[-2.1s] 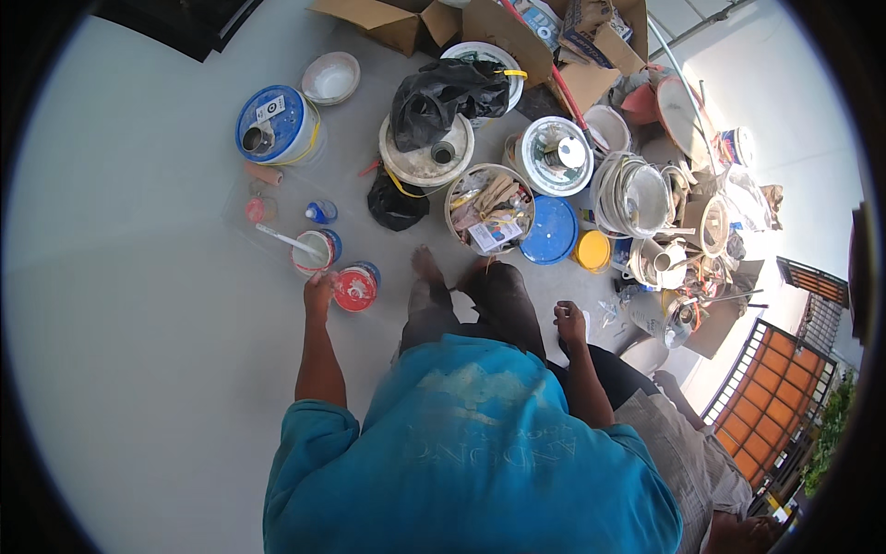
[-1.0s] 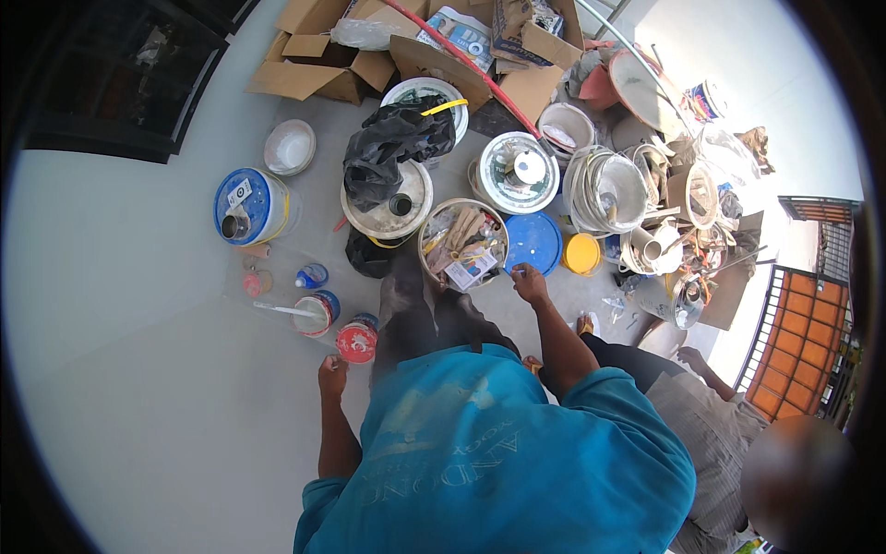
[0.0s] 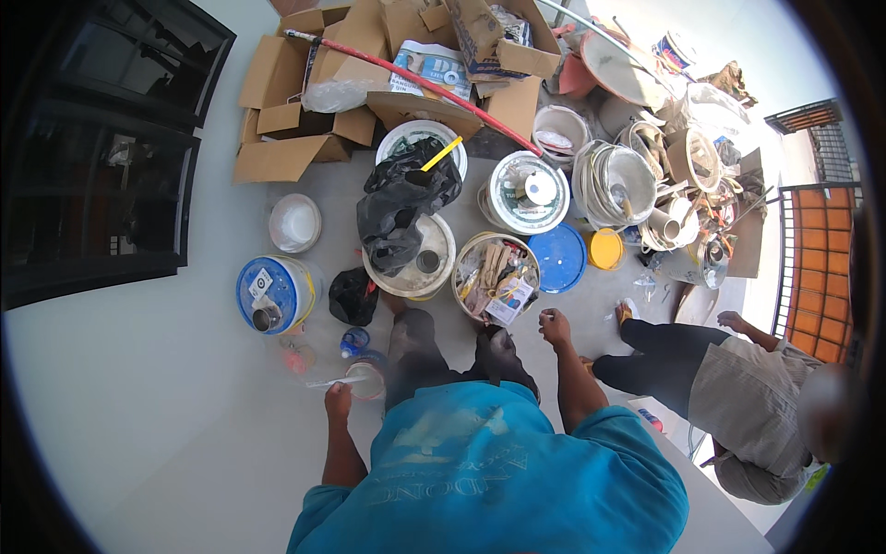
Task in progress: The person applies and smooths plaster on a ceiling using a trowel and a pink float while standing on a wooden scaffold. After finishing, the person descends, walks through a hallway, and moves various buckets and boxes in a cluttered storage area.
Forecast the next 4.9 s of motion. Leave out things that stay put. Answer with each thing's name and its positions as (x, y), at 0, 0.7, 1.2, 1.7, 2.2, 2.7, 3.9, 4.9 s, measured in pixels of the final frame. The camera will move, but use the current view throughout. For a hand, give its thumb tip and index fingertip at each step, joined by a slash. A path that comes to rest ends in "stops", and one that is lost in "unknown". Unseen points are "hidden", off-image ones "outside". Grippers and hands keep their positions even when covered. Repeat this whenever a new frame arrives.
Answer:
blue and white printed sack: (432, 72) (432, 72) (432, 72) (432, 72) (432, 72) (437, 81) (404, 71) (479, 68)
left hand: (346, 385)/(347, 393) (312, 315)/(317, 317) (292, 329)/(298, 340) (304, 232)/(306, 244) (286, 255)/(292, 256) (278, 264)/(285, 267) (313, 144)/(307, 157) (378, 114)/(370, 85)
right hand: (540, 316)/(542, 314) (498, 339)/(502, 336) (513, 299)/(515, 298) (480, 211)/(486, 210) (408, 93)/(413, 89) (412, 107)/(416, 102) (434, 85)/(430, 69) (493, 77)/(508, 83)

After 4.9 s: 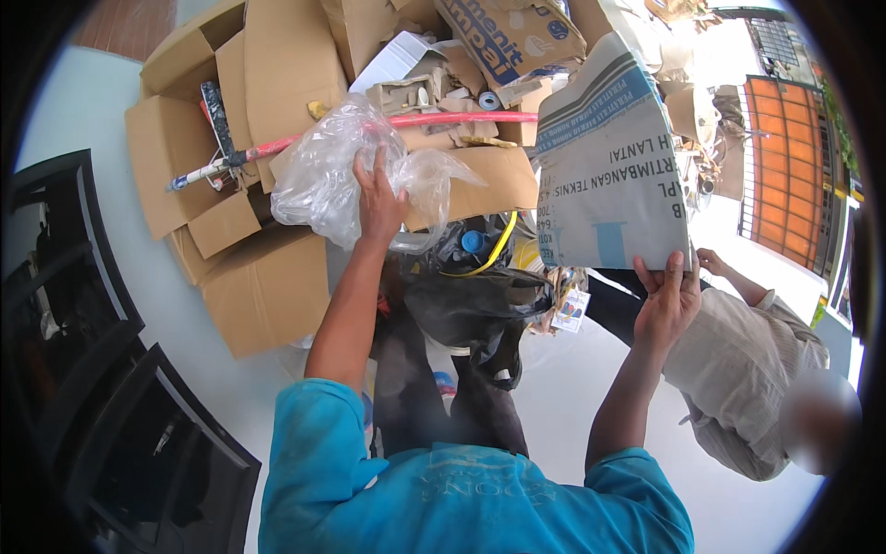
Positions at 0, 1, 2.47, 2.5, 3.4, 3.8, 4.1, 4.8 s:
blue and white printed sack: (612, 166) (642, 244) (649, 324) (648, 323) (530, 224) (482, 228) (489, 227) (452, 244)
clear plastic bag: (346, 177) (374, 292) (452, 229) (450, 227) (435, 221) (396, 222) stops
small folded cardboard piece: (332, 144) (332, 144) (332, 144) (332, 144) (332, 144) (332, 144) (332, 144) (311, 174)
left hand: (395, 188)/(369, 148) (362, 286)/(365, 269) (451, 234)/(419, 201) (456, 237)/(417, 204) (431, 210)/(435, 200) (426, 219)/(416, 195) (459, 235)/(446, 205) (353, 192)/(346, 157)
right hand: (680, 254)/(675, 234) (691, 322)/(693, 305) (684, 363)/(686, 351) (679, 359)/(682, 348) (483, 250)/(486, 235) (435, 247)/(424, 224) (427, 239)/(422, 218) (513, 270)/(512, 259)

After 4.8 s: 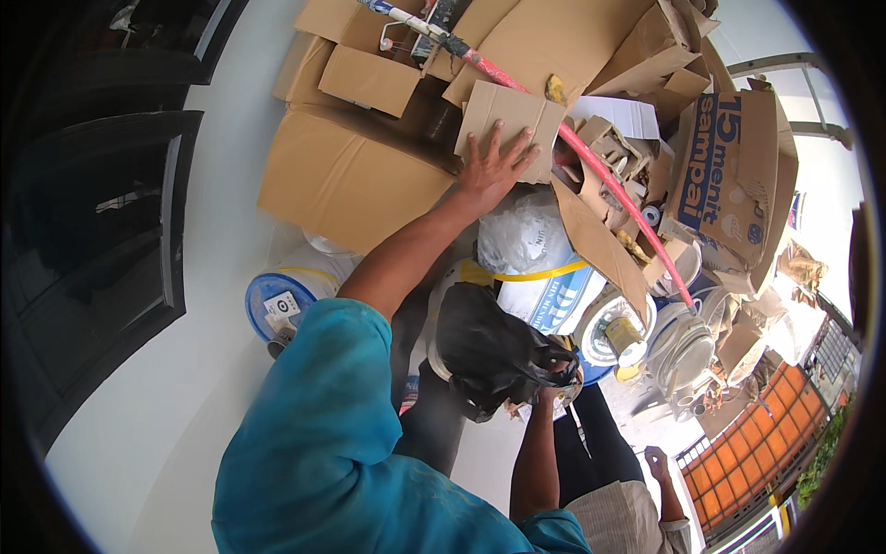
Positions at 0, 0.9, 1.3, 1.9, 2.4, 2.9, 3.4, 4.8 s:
red extension pole: (581, 150) (581, 150) (581, 150) (581, 150) (583, 175) (568, 147) (565, 141) outside
small folded cardboard piece: (509, 129) (379, 168) (410, 122) (381, 70) (381, 70) (381, 70) (381, 70) hidden
white paint tray with orange roller: (432, 28) (432, 28) (432, 28) (432, 28) (432, 28) (432, 28) (445, 11) (392, 30)
left hand: (508, 175)/(536, 145) (360, 228)/(353, 180) (406, 168)/(400, 139) (463, 99)/(460, 102) (441, 112)/(442, 111) (405, 41)/(392, 63) (439, 24)/(421, 34) (326, 147)/(312, 139)
right hand: (550, 352)/(555, 341) (593, 367)/(595, 358) (525, 340)/(527, 332) (502, 221)/(507, 207) (531, 113)/(533, 95) (544, 103)/(545, 88) (543, 104)/(539, 85) (594, 64)/(587, 66)

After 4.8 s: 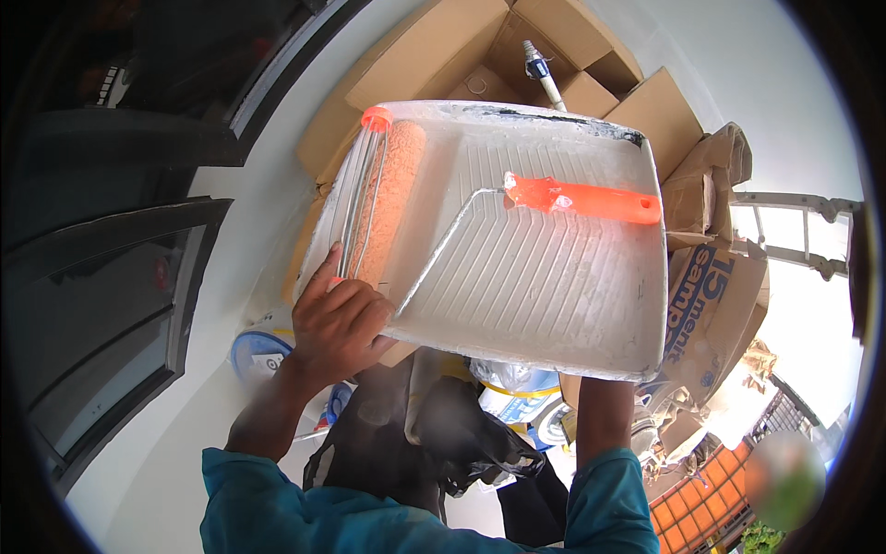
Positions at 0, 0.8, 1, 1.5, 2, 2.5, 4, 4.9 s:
red extension pole: (548, 83) (611, 256) stops
white paint tray with orange roller: (491, 235) (486, 545) outside (464, 527) (376, 488) (366, 484) (360, 445) (373, 427)
black plastic bag with red caulking gun: hidden hidden hidden (357, 357) (357, 357) hidden (369, 353) (361, 407)
left hand: (389, 317)/(379, 313) (354, 536)/(348, 540) outside outside/(419, 526) (383, 532)/(383, 510) (364, 510)/(364, 495) (358, 480)/(355, 469) (367, 407)/(366, 398)
right hand: (626, 239)/(616, 226) outside/(514, 531) outside/(492, 548) (484, 549)/(501, 527) (444, 535)/(451, 514) (427, 513)/(424, 504) (386, 343)/(397, 336) (387, 408)/(399, 396)

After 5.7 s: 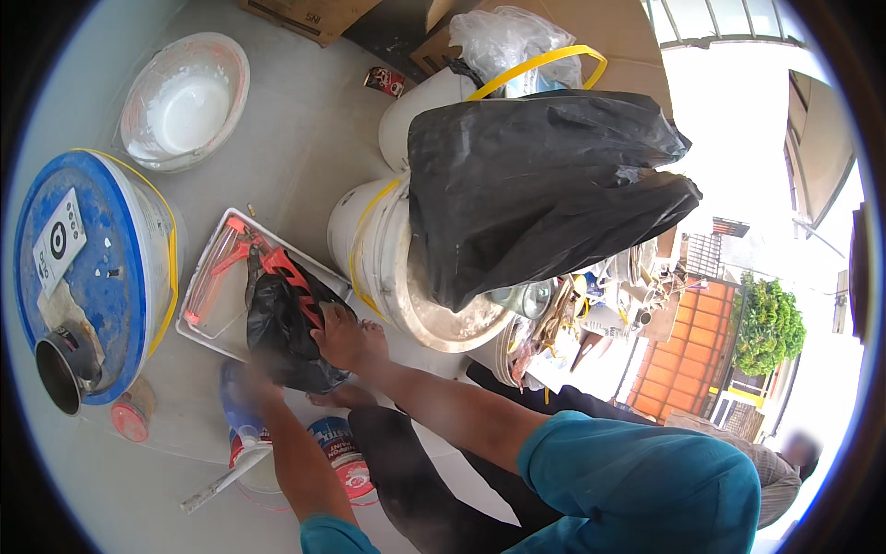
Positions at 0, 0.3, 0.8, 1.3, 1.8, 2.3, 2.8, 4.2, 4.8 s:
red extension pole: outside outside outside (549, 42) (581, 76) (667, 127) outside hidden hidden
black plastic bag with red caulking gun: (293, 321) (314, 347) stops
left hand: (253, 357)/(259, 351) (277, 402)/(275, 394) (265, 525)/(256, 509) outside/(285, 552) outside/(270, 548) (436, 524)/(418, 525) unknown
right hand: (316, 338)/(327, 309) (372, 446)/(361, 432) (622, 331)/(632, 306) (612, 160)/(612, 150) (639, 162)/(644, 157) (671, 339)/(667, 332) (696, 461)/(686, 437) (618, 371)/(612, 369) (652, 282)/(642, 278)

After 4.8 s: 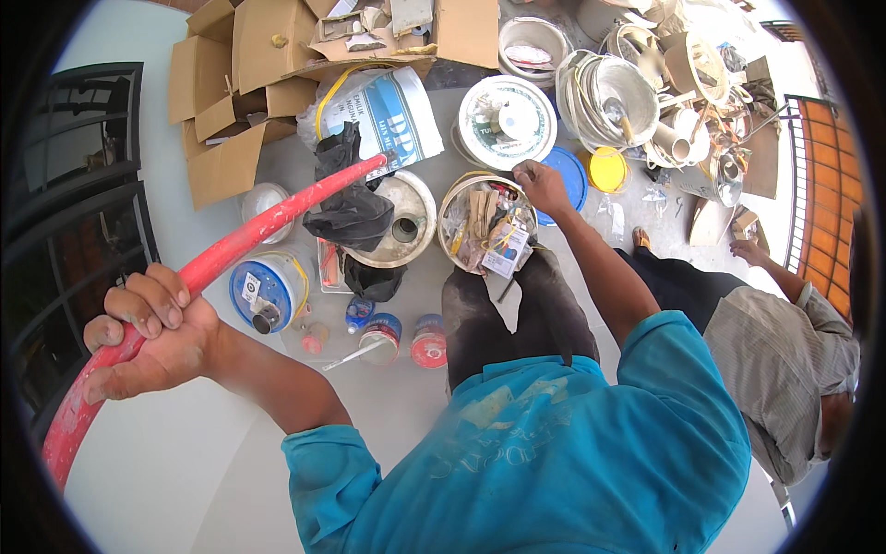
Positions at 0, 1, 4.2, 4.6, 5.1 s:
red extension pole: (201, 270) (299, 194) (306, 187) (270, 177) (238, 163)
white mesh roll: hidden outside outside (529, 17) (616, 125)
pale gray flat board: (411, 14) outside outside stops
left hand: (105, 420)/(122, 333) (184, 204)/(222, 145) (209, 153)/(241, 118) (198, 159)/(227, 145) (101, 164)/(156, 124)
right hand: (519, 174)/(518, 171) (388, 39)/(390, 22) outside (571, 50)/(582, 51) (650, 168)/(655, 164)

